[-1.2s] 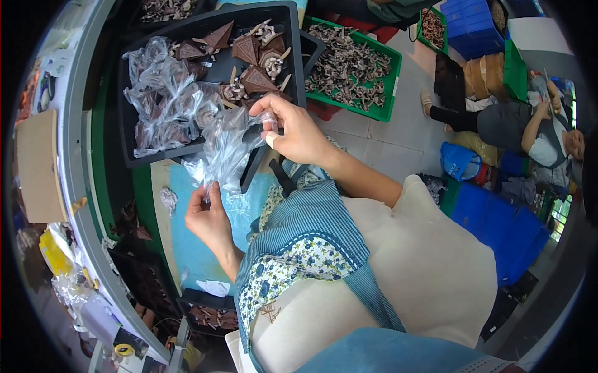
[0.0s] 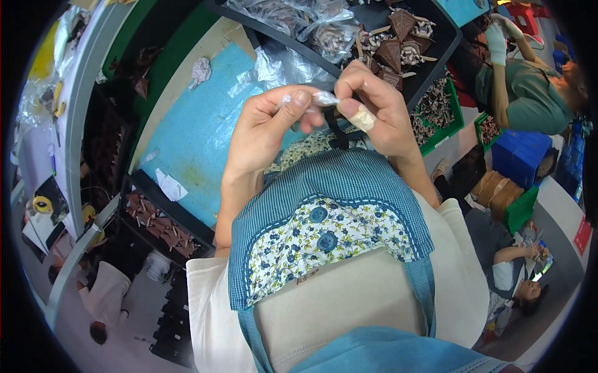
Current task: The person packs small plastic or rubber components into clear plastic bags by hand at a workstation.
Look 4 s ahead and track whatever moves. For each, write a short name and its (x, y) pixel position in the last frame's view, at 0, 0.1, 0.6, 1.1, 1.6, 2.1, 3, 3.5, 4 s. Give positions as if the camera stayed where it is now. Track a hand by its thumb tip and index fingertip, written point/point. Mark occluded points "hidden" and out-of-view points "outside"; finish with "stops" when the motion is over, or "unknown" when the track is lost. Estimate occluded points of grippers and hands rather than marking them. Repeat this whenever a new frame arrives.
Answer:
clear plastic bag with brown component inside: (325, 99) (322, 110) (331, 89) (385, 5) (371, 8) stops
clear plastic bag: hidden hidden hidden hidden hidden (279, 93) (292, 74) (303, 81) (317, 89)
left hand: (309, 99)/(324, 103) (315, 104)/(325, 97) (319, 87)/(322, 74) (339, 12)/(337, 6) (270, 97)/(256, 100) (269, 96)/(262, 97) (276, 80)/(273, 82) (303, 102)/(300, 92) (307, 104)/(298, 102)
right hand: (335, 111)/(338, 104) (339, 123)/(340, 112) (351, 104)/(342, 62) (408, 15)/(411, 18) (326, 82)/(325, 73) (292, 85)/(294, 82) (315, 78)/(315, 76) (316, 99)/(325, 91) (323, 105)/(323, 92)

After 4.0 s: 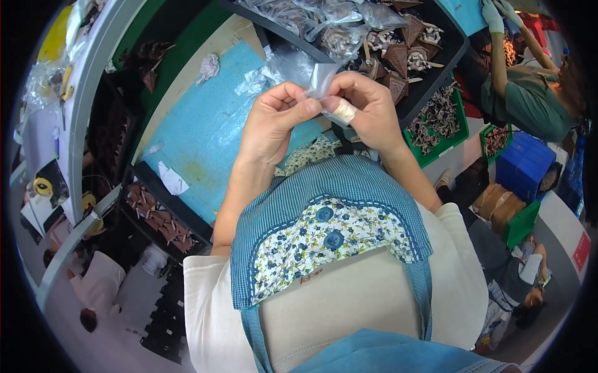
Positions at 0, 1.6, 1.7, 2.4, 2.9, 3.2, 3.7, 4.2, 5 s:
clear plastic bag: (322, 89) (344, 51) (343, 53) (320, 55) (316, 54) (324, 59) (350, 75) (337, 74) (364, 94)
brown cone-shaped plastic component with beige figure: (403, 4) (427, 2) (422, 9) (326, 57) (321, 50) (334, 62) (342, 82) (334, 79) hidden
left hand: (312, 103)/(303, 101) (303, 36)/(304, 43) (303, 37)/(304, 44) (288, 51)/(291, 47) (291, 55)/(291, 48) (254, 66)/(247, 51) (287, 79)/(298, 92) (272, 90)/(273, 92) (364, 101)/(371, 112)
right hand: (328, 105)/(329, 92) (417, 22)/outside (416, 39)/outside (352, 69)/(344, 37) (333, 39)/(333, 40) (390, 35)/(379, 37) (415, 61)/(408, 62) (408, 63)/(403, 66) (376, 97)/(376, 97)

